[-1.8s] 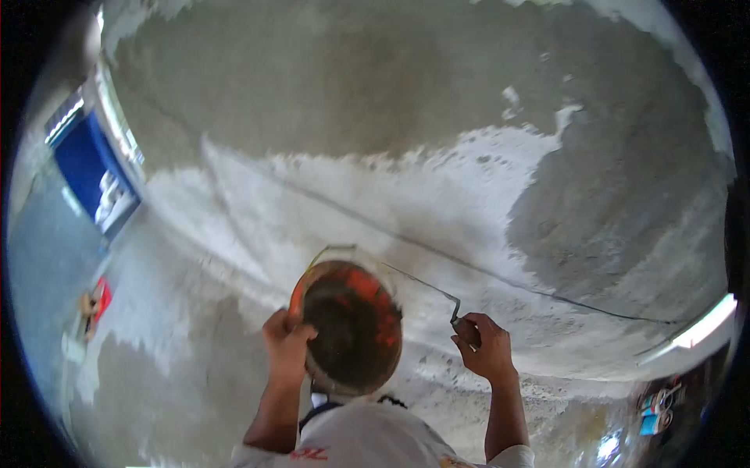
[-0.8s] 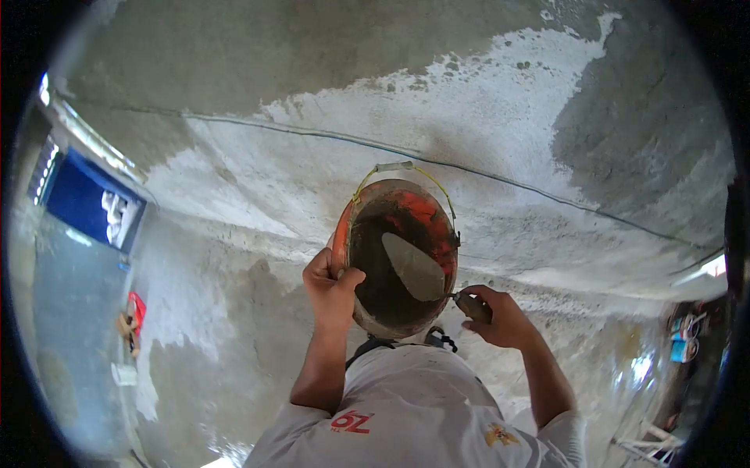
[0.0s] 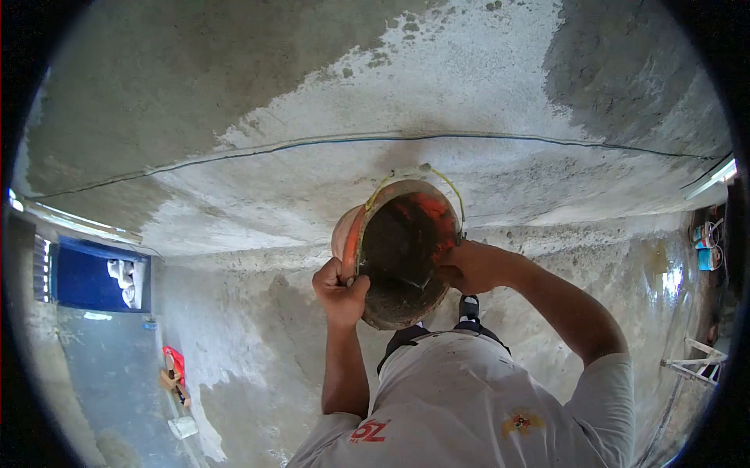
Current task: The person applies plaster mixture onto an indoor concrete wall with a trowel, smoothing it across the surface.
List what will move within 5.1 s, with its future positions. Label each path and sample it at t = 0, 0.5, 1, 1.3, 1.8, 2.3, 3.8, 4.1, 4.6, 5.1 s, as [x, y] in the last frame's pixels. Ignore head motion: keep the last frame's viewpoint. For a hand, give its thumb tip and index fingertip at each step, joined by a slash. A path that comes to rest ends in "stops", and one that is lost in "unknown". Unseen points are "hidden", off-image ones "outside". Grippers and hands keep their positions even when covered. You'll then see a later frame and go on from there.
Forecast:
orange plaster bucket: [398, 253] [397, 243] [418, 232] [441, 224] [473, 220] [416, 249] [398, 261] [398, 262] [404, 260] [410, 263]
metal trowel with wooden handle: [412, 271] [409, 248] [468, 231] [519, 168] outside [544, 26] [497, 64] outside outside outside
left hand: [360, 275]/[344, 285] [358, 268]/[338, 279] [359, 259]/[337, 267] [362, 255]/[331, 265] [387, 259]/[354, 267] [350, 279]/[328, 289] [336, 290]/[320, 295] [346, 288]/[326, 295] [342, 283]/[329, 294] [350, 288]/[335, 302]
right hand: [447, 281]/[432, 271] [459, 281]/[446, 274] [523, 279]/[522, 248] [572, 240]/[580, 208] [604, 67]/[577, 58] [574, 90]/[547, 106] [538, 110]/[530, 129] [573, 49]/[561, 72] [566, 37]/[549, 57] [569, 31]/[550, 53]

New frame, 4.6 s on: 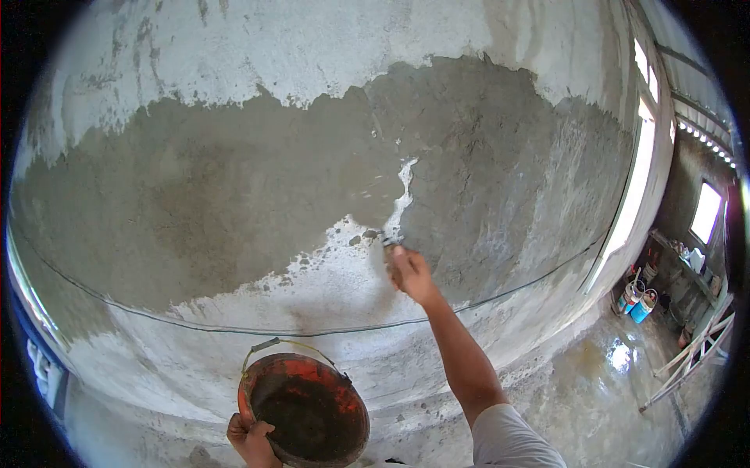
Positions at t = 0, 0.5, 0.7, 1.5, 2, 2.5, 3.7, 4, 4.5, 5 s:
orange plaster bucket: [304, 411] [307, 411] [311, 412] [355, 410] [353, 409] [327, 411] [330, 383] [326, 390] [311, 398] [303, 402]
metal trowel with wooden handle: [375, 214] [381, 211] [430, 209] [397, 361] [384, 421] [339, 434] [397, 225] [393, 234] [368, 223] [419, 198]
left hand: [261, 423]/[251, 429] [266, 425]/[256, 433] [265, 427]/[261, 437] [324, 429]/[314, 435] [325, 428]/[312, 435] [300, 426]/[285, 432] [282, 396]/[267, 396] [283, 408]/[269, 408] [268, 417]/[257, 414] [259, 415]/[251, 418]
right hand: [399, 249]/[392, 266] [400, 245]/[391, 264] [436, 246]/[417, 262] [426, 387]/[430, 378] [421, 403]/[415, 398] [365, 424]/[356, 419] [419, 276]/[410, 281] [412, 275]/[400, 281] [389, 267]/[377, 275] [434, 238]/[426, 246]

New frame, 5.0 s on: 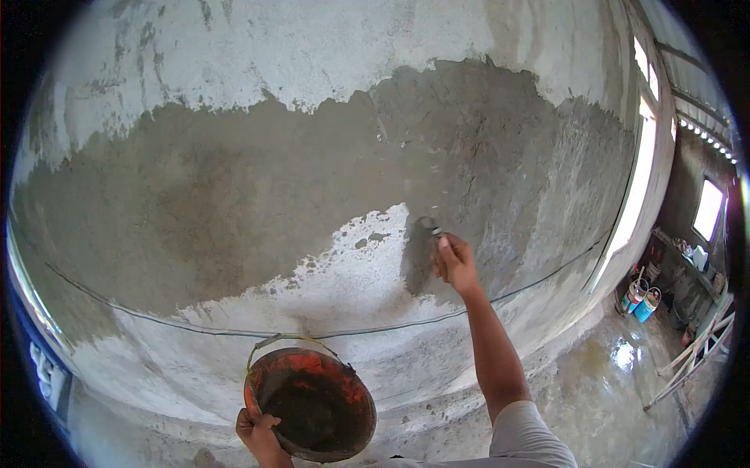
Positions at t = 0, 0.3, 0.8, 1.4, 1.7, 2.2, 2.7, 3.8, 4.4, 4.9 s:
orange plaster bucket: [311, 404] [314, 403] [321, 405] [341, 412] [352, 414] [350, 411] [323, 414] [328, 388] [317, 398] [324, 407]
metal trowel with wooden handle: [424, 201] [383, 206] [373, 197] [395, 333] [385, 402] [370, 426] [336, 430] [402, 186] [397, 183] [414, 203]
left hand: [267, 418]/[259, 420] [272, 414]/[264, 416] [281, 416]/[269, 420] [309, 427]/[295, 432] [324, 431]/[313, 436] [324, 428]/[313, 434] [293, 422]/[280, 426] [282, 398]/[268, 395] [271, 410]/[259, 413] [276, 421]/[266, 419]
right hand: [440, 240]/[431, 248] [412, 247]/[406, 257] [413, 231]/[406, 242] [427, 366]/[429, 359] [425, 399]/[423, 386] [394, 407]/[386, 401] [371, 428]/[362, 416] [430, 232]/[411, 237] [413, 223]/[396, 234] [429, 243]/[408, 255]

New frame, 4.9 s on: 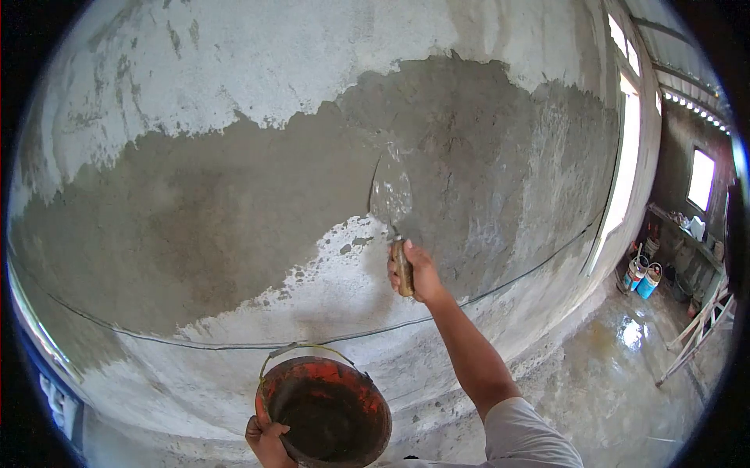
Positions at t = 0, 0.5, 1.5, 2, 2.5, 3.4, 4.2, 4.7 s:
orange plaster bucket: [323, 412] [323, 420] [321, 407] [298, 408] [311, 400] [299, 409] [303, 405] [323, 404]
metal trowel with wooden handle: [393, 205] [412, 233] [375, 428] [422, 430] [384, 417] [367, 393] [360, 374] [408, 216]
left hand: [278, 428]/[268, 427] [278, 435]/[269, 440] [298, 419]/[286, 427] [273, 421]/[267, 425] [282, 415]/[274, 414] [279, 419]/[271, 428] [275, 419]/[267, 418] [287, 413]/[278, 420]
right hand: [411, 242]/[392, 256] [421, 273]/[409, 284] [415, 439]/[405, 426] [441, 445]/[441, 439] [419, 423]/[406, 440] [401, 366]/[382, 366] [405, 400]/[395, 379] [430, 271]/[429, 261]

